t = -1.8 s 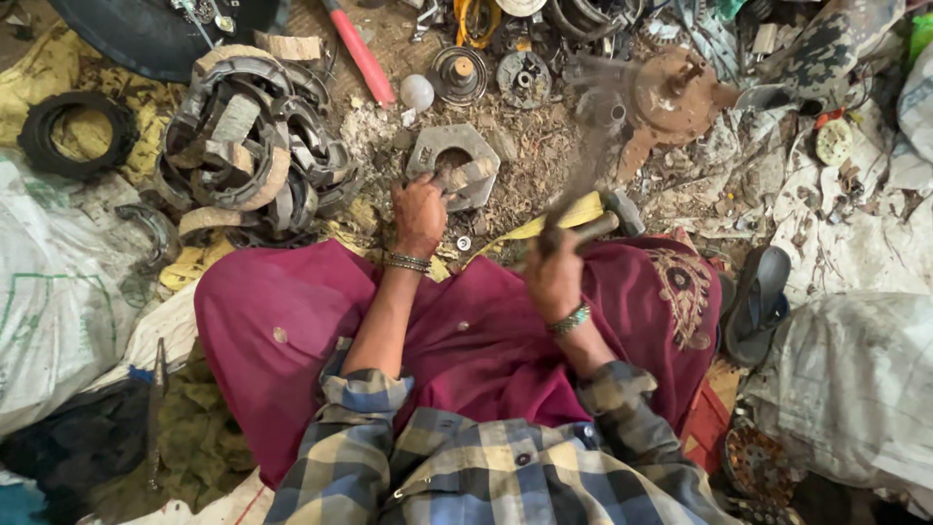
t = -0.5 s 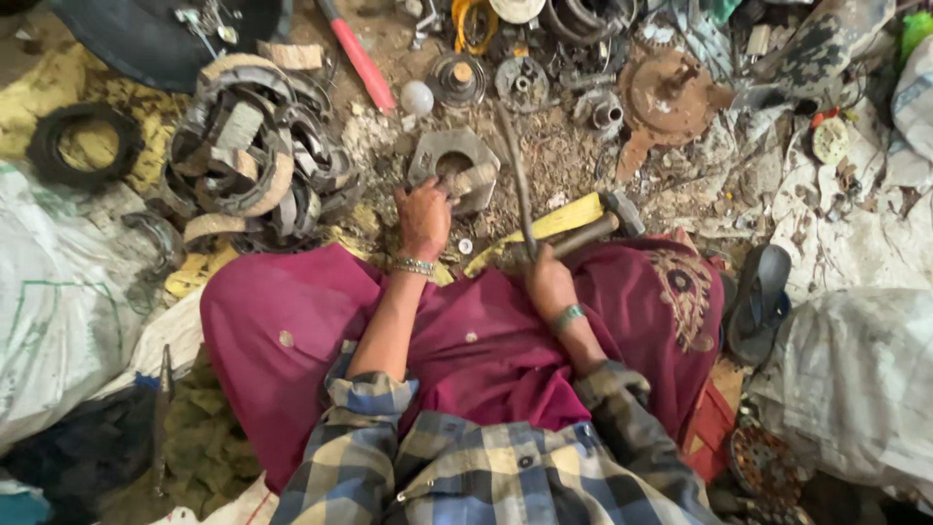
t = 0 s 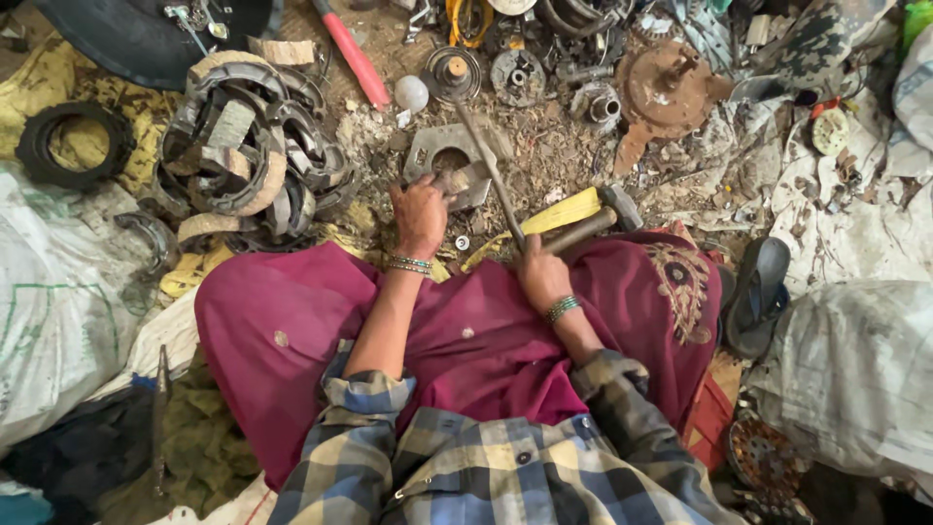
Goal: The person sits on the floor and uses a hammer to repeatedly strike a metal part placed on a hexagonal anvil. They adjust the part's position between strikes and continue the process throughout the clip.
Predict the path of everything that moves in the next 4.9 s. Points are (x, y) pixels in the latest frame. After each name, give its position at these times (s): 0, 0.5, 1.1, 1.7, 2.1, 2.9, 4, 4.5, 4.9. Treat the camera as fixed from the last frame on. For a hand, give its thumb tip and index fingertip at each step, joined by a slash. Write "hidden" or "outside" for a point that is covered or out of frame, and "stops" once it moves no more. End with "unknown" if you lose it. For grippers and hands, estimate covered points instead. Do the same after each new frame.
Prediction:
curved metal chopping blade: (494, 181) (545, 154) (502, 182) (509, 176) (532, 159) (633, 138) (531, 161) (518, 159) (494, 163)
left hand: (443, 198)/(450, 174) (443, 200)/(449, 171) (441, 199)/(443, 172) (440, 196)/(438, 174) (443, 197)/(434, 169) (443, 198)/(440, 168) (451, 200)/(436, 177) (464, 179)/(457, 164) (472, 186)/(466, 177)
right hand: (515, 249)/(533, 240) (530, 231)/(545, 226) (519, 244)/(526, 234) (520, 245)/(535, 240) (525, 239)/(538, 236) (554, 249)/(570, 235) (526, 242)/(539, 244) (519, 242)/(532, 235) (510, 241)/(526, 239)

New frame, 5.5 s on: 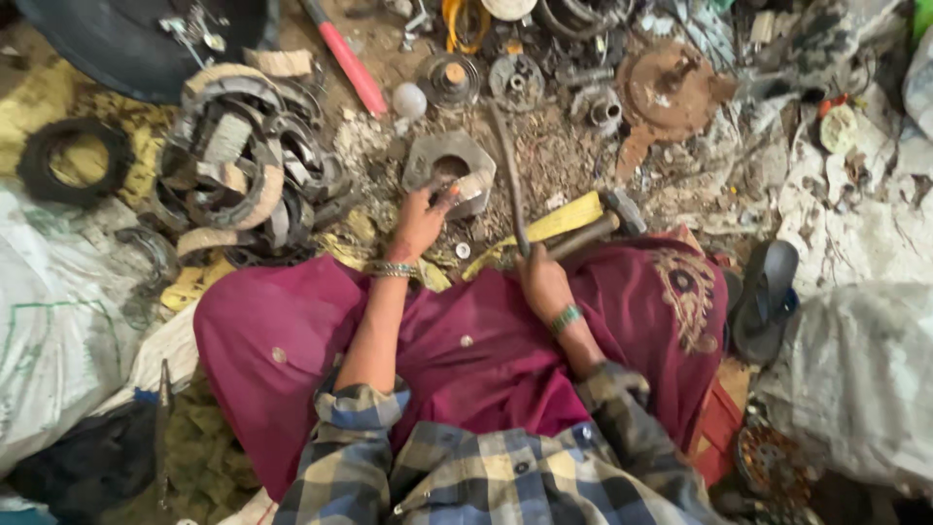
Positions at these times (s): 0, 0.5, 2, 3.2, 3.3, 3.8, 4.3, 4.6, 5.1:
curved metal chopping blade: (513, 181) (495, 180) (531, 153) (491, 179) (505, 155) (518, 153) (522, 164) (496, 178) (556, 167)
left hand: (458, 189)/(454, 180) (460, 187)/(456, 177) (460, 189)/(452, 179) (460, 188)/(454, 177) (456, 184)/(453, 176) (444, 176)/(436, 180) (449, 175)/(442, 173) (453, 180)/(449, 177) (438, 181)/(438, 174)
right hand: (511, 248)/(530, 245) (509, 260)/(528, 252) (520, 250)/(537, 245) (506, 257)/(522, 245) (515, 258)/(530, 246) (523, 250)/(538, 245) (525, 249)/(541, 247) (510, 250)/(527, 246) (529, 222)/(523, 233)

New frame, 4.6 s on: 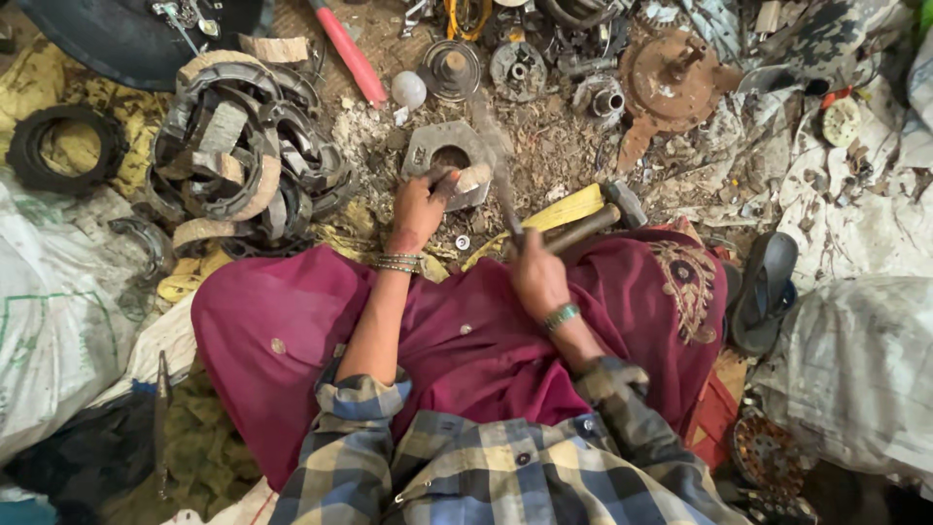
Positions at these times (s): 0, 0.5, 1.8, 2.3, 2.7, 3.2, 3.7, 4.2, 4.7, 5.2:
curved metal chopping blade: (500, 175) (553, 172) (514, 185) stops
brake shoe with tan lining: (466, 178) (452, 175) (165, 212) (173, 150) stops
bare silver brake shoe: hidden hidden hidden hidden hidden hidden (523, 30) (528, 42) (490, 129) (463, 200)
left hand: (455, 176)/(452, 174) (441, 177)/(440, 171) (239, 224)/(138, 224) (420, 140)/(411, 100) (487, 108)/(481, 68) (531, 27)/(507, 21) (535, 34)/(513, 27) (542, 64)/(522, 56) (444, 130)/(439, 147) (428, 188)/(411, 194)
right hand: (512, 247)/(529, 244) (532, 220)/(526, 230) (556, 198)/(558, 187) (517, 212)/(523, 200) (522, 213)/(527, 198) (531, 206)/(535, 194) (533, 207)/(537, 192) (535, 208)/(539, 193) (529, 212)/(532, 199) (543, 209)/(552, 199)

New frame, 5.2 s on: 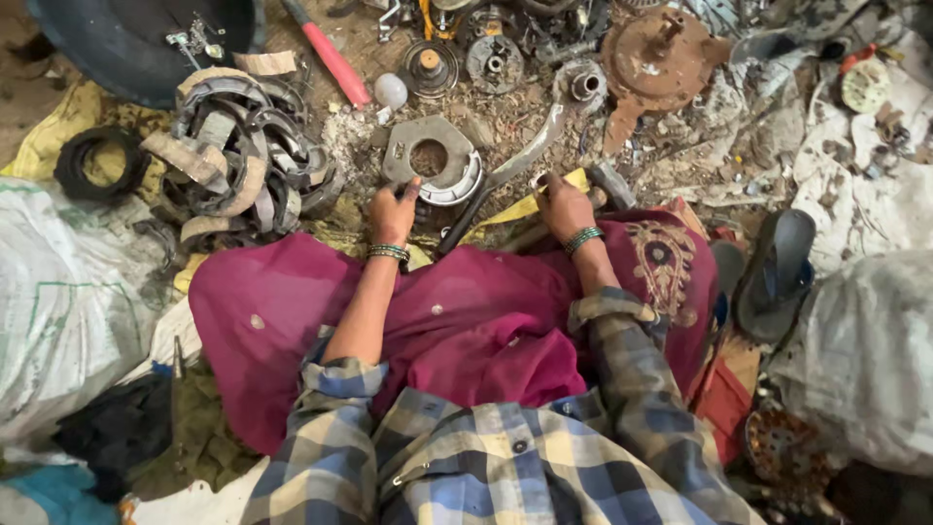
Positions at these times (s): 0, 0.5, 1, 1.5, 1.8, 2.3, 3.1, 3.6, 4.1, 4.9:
bare silver brake shoe: (456, 190) (450, 167) (450, 173) (457, 160) (445, 163) (453, 162) (458, 160) (459, 158) (443, 159) (450, 152)
wooden-handled hammer: (595, 200) (583, 206) (584, 208) (593, 202) (585, 208) (562, 188) (534, 170) (502, 168) (511, 193) (481, 175)
left hand: (419, 180)/(406, 187) (411, 171)/(407, 181) (415, 178)/(396, 170) (437, 187)/(426, 170) (440, 191)/(425, 165) (440, 193)/(441, 174) (445, 193)/(444, 190) (442, 191)/(445, 195) (443, 198)/(435, 193) (444, 191)/(435, 192)
right hand: (538, 194)/(547, 184) (583, 201)/(591, 204) (558, 205)/(558, 210) (586, 195)/(584, 199) (591, 185)/(590, 189) (541, 208)/(560, 191) (505, 200)/(535, 175) (493, 209)/(511, 190) (498, 204)/(517, 189) (476, 206)/(496, 188)

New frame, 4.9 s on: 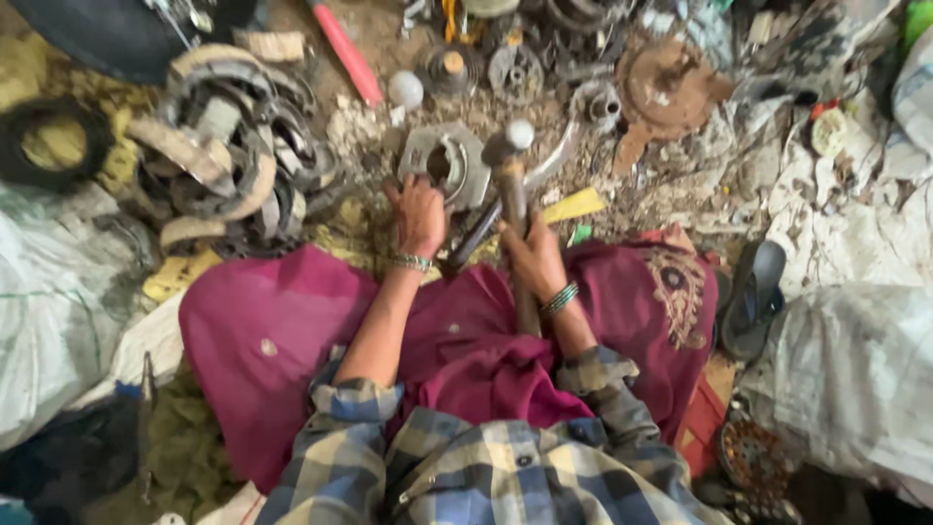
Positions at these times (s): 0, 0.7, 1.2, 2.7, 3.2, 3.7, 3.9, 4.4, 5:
wooden-handled hammer: (513, 197) (530, 207) (505, 226) (527, 224) (637, 218) (563, 208) (652, 229) (570, 217) (535, 212)
left hand: (450, 206)/(440, 206) (461, 209)/(450, 202) (458, 212)/(454, 200) stops
right hand: (502, 227)/(518, 209) (519, 246)/(535, 226) (502, 245)/(519, 226) (510, 246)/(534, 225) (586, 244)/(623, 214) (543, 240)/(560, 223) (589, 253)/(615, 237) (546, 252)/(561, 236) (522, 248)/(541, 235)

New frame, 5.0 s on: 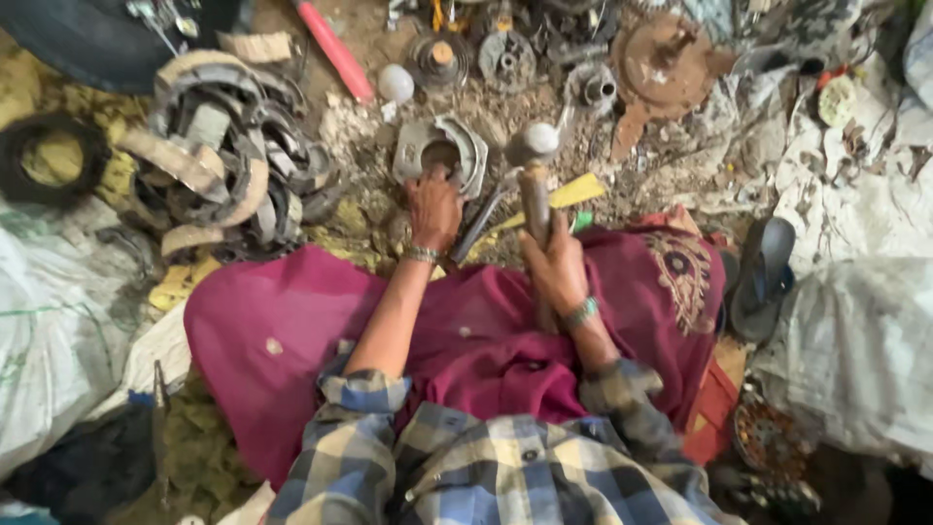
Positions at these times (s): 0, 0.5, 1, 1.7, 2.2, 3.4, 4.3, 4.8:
wooden-handled hammer: (536, 201) (521, 222) (681, 220) (676, 226) (560, 207) (549, 206) (545, 206) (550, 197)
left hand: (464, 198)/(457, 187) (464, 202)/(462, 193) (465, 198)/(465, 174) (458, 196)/(466, 177) (459, 196)/(462, 185) (468, 160)/(458, 148) (477, 192)/(458, 153) (466, 201)/(461, 181)
right hand: (524, 238)/(543, 225) (514, 247)/(537, 227) (613, 244)/(646, 222) (608, 248)/(635, 227) (542, 241)/(561, 218) (534, 226)/(542, 220) (529, 227)/(539, 220) (537, 235)/(554, 213)

